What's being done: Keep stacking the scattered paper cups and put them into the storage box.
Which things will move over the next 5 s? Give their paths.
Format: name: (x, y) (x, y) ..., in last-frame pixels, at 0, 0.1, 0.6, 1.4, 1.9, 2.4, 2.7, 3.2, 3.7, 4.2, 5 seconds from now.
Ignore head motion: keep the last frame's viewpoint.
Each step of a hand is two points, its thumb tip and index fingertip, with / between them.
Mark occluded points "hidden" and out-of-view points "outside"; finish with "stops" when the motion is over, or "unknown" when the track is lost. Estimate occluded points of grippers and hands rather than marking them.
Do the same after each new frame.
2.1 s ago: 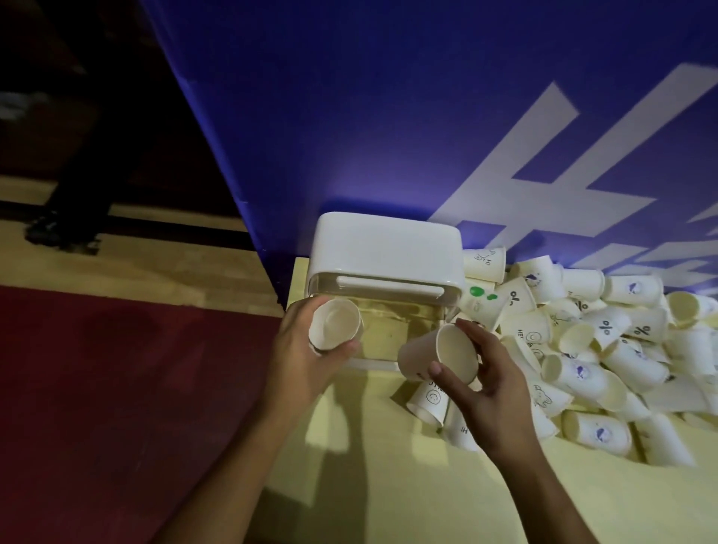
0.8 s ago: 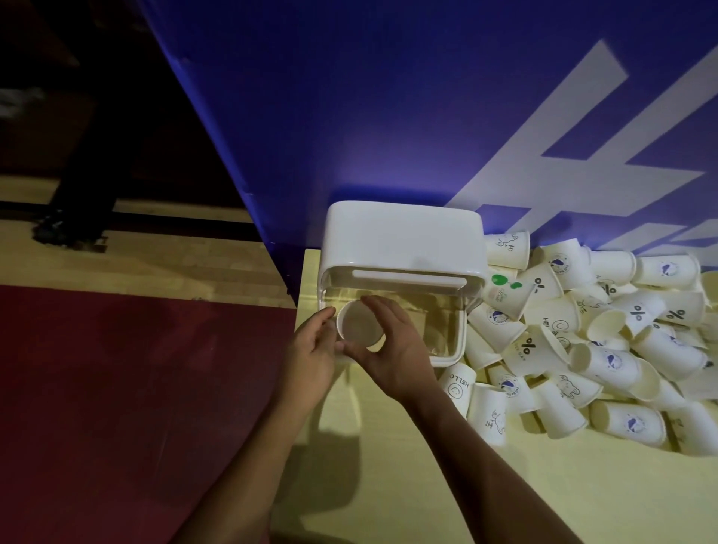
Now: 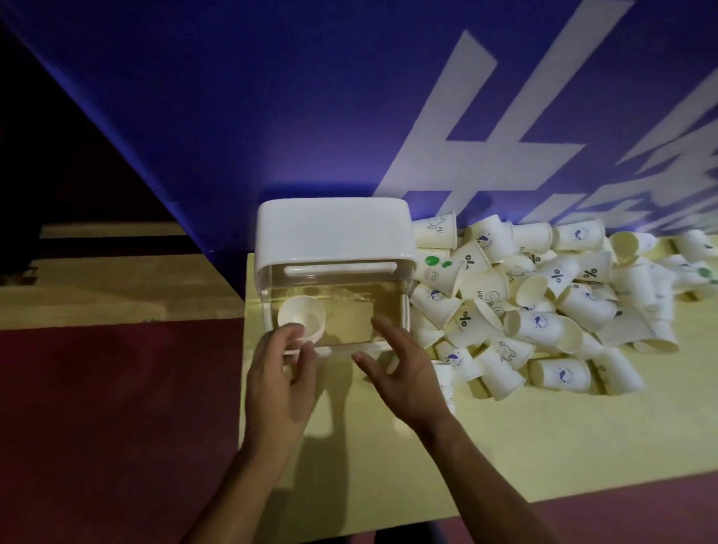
HELLO smiley paper cup: (403, 371) (403, 371) (408, 366) (365, 411) (279, 322) (301, 318) (304, 317) hidden hidden hidden hidden
paper cup with bear drawing: (443, 385) (443, 385) (443, 385) (461, 383) (381, 348) (386, 329) (356, 307) (308, 317) (305, 318) (305, 317) (306, 286)
left hand: (304, 342)/(303, 328) (356, 362)/(355, 350) (427, 382)/(394, 377) (384, 414)/(349, 377) (312, 339)/(263, 294) (325, 335)/(289, 295) (323, 336)/(290, 296) (279, 334)/(273, 304) (282, 322)/(287, 301) (282, 318)/(276, 305) (291, 284)/(302, 296)
right hand: (356, 352)/(372, 317) (397, 365)/(410, 336) (441, 420)/(469, 403) (453, 417)/(473, 399) (383, 379)/(409, 337) (380, 350)/(409, 305) (340, 330)/(369, 279) (287, 346)/(310, 289) (287, 337)/(309, 294) (296, 341)/(338, 290) (295, 290)/(312, 290)

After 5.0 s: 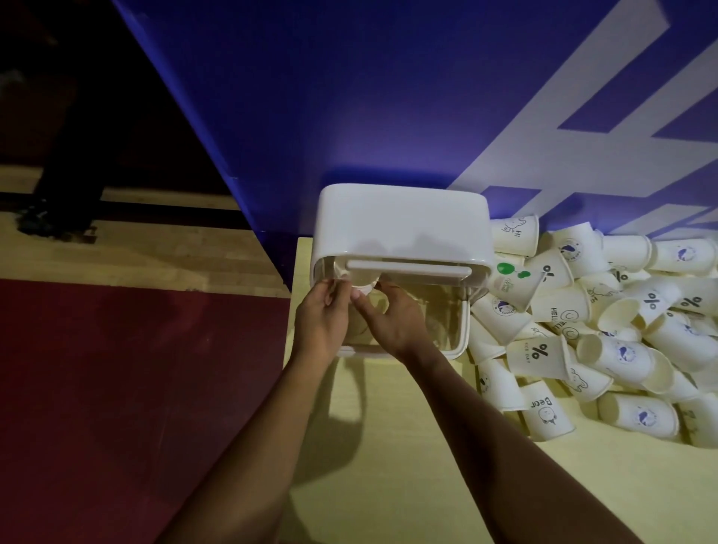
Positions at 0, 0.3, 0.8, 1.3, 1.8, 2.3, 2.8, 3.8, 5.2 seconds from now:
paper cup with blue logo: (578, 249) (578, 249) (578, 249) (571, 245) (647, 259) (698, 294) outside (346, 346) hidden
white paper cup: outside outside outside outside outside outside outside (459, 354) (355, 322)
left hand: (346, 278)/(357, 293) (343, 279)/(353, 289) (515, 340)/(487, 293) (615, 282)/(610, 216) (695, 244)/(661, 221) outside/(713, 274) outside (377, 374)/(339, 328) (333, 321)/(341, 316)
right hand: (351, 286)/(365, 286) (351, 290)/(371, 285) (521, 385)/(531, 354) outside outside outside outside (452, 388)/(479, 335) (341, 345)/(365, 303)

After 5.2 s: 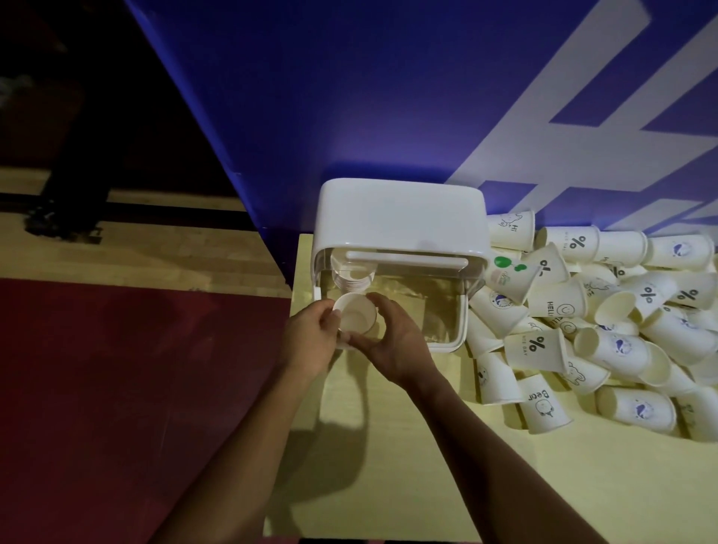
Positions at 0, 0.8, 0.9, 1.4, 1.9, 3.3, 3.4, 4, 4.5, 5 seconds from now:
paper cup with green leaves: (507, 274) (507, 274) (507, 274) (513, 279) (518, 283) (583, 332) (523, 345) (305, 347) (306, 338) (357, 309)
white paper cup: hidden hidden hidden hidden outside (669, 321) (609, 334) (380, 312) (356, 317) hidden
left hand: (333, 312)/(341, 309) (385, 331)/(380, 308) (456, 333)/(452, 305) (537, 296)/(549, 262) (545, 308)/(548, 273) (629, 331)/(574, 287) (560, 345)/(513, 299) (319, 367)/(292, 329) (326, 357)/(292, 314) (379, 331)/(349, 285)
right hand: (341, 335)/(365, 296) (434, 344)/(444, 319) (494, 353)/(498, 332) outside outside (647, 343)/(684, 292) (590, 357)/(622, 304) (366, 335)/(393, 285) (344, 343)/(366, 297) (383, 310)/(383, 280)

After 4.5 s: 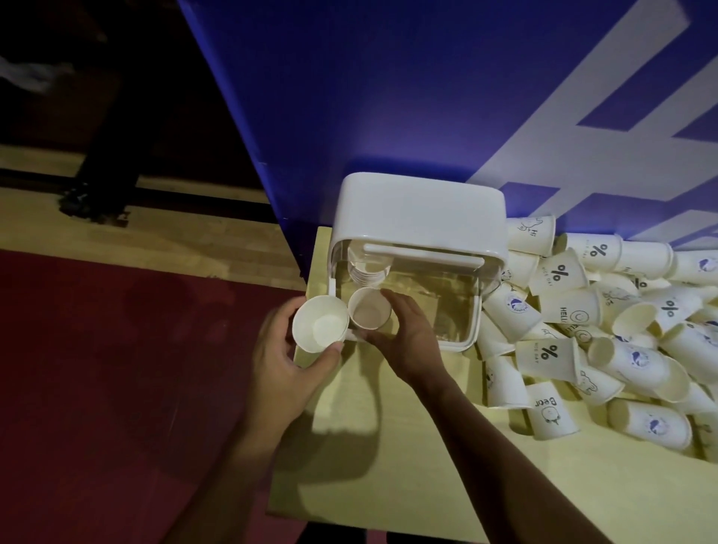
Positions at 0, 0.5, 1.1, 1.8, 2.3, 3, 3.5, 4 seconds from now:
paper cup with green leaves: (320, 325) (371, 301) (366, 308) stops
paper cup with Hi drawing: (531, 234) (531, 234) (531, 234) (531, 234) (538, 233) (521, 246) (542, 238) (520, 297)
paper cup with percent sign: (558, 274) (558, 274) (558, 274) (558, 274) (558, 274) (553, 279) (563, 275) (606, 305)
left hand: (338, 345)/(307, 301) (391, 324)/(365, 277) (382, 326)/(360, 289) (457, 345)/(439, 306) (566, 250)/(569, 202) (535, 256)/(549, 219) (567, 258)/(563, 211) (586, 319)/(530, 260)
right hand: (356, 334)/(380, 292) (396, 303)/(399, 274) (379, 315)/(382, 291) (452, 335)/(449, 310) (666, 357)/(657, 337) (564, 290)/(582, 258) (574, 287)/(588, 253) (617, 331)/(644, 275)

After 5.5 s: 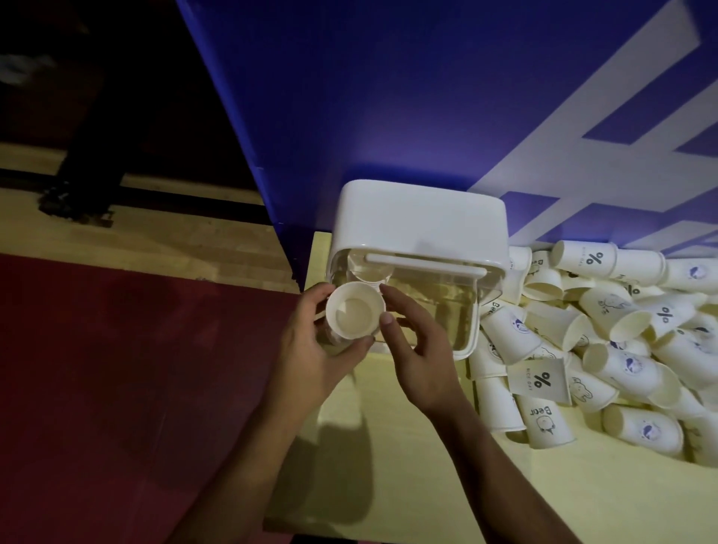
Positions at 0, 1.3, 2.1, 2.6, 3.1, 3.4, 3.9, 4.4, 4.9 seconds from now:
paper cup with Hi drawing: (355, 311) (373, 317) (373, 317) (373, 317) (373, 317) hidden hidden hidden hidden
paper cup with blue logo: (510, 333) (510, 333) (528, 335) (434, 361) (347, 322) (364, 313) (364, 316) hidden hidden
paper cup with percent sign: (538, 379) (538, 379) (546, 379) (543, 367) (434, 361) (440, 359) (437, 352) (382, 306) (365, 311)
left hand: (371, 339)/(336, 290) (514, 372)/(513, 330) (548, 366)/(559, 316) (459, 383)/(434, 328) (371, 344)/(335, 303) (383, 332)/(361, 293) (381, 340)/(356, 291) (355, 300)/(358, 284) (347, 311)/(353, 294)
right hand: (385, 313)/(382, 287) (518, 372)/(511, 354) (571, 375)/(569, 378) (557, 380)/(575, 355) (433, 377)/(461, 342) (440, 375)/(465, 339) (430, 369)/(464, 331) (357, 328)/(390, 279) (351, 332)/(377, 290)

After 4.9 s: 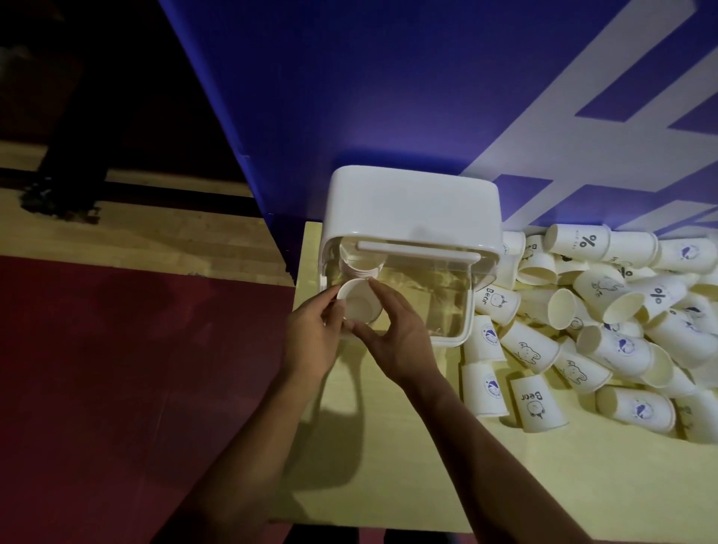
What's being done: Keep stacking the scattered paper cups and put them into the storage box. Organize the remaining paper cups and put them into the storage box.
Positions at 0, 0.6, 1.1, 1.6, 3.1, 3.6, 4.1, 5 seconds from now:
HELLO smiley paper cup: (547, 307) (547, 307) (549, 306) (583, 281) (352, 315) (359, 304) (345, 304) hidden
paper cup with percent sign: (578, 240) (578, 240) (578, 240) (578, 240) (450, 314) (443, 316) (381, 294) (359, 301)
left hand: (340, 300)/(346, 283) (460, 311)/(458, 287) (562, 334)/(579, 284) (629, 303)/(589, 248) (384, 342)/(345, 285) (382, 325)/(354, 278) (379, 336)/(346, 279) (337, 301)/(346, 281)
right hand: (345, 322)/(370, 278) (467, 339)/(477, 319) (680, 346)/(676, 332) (644, 261)/(647, 248) (433, 338)/(464, 287) (428, 337)/(459, 288) (353, 316)/(390, 271) (346, 319)/(370, 281)

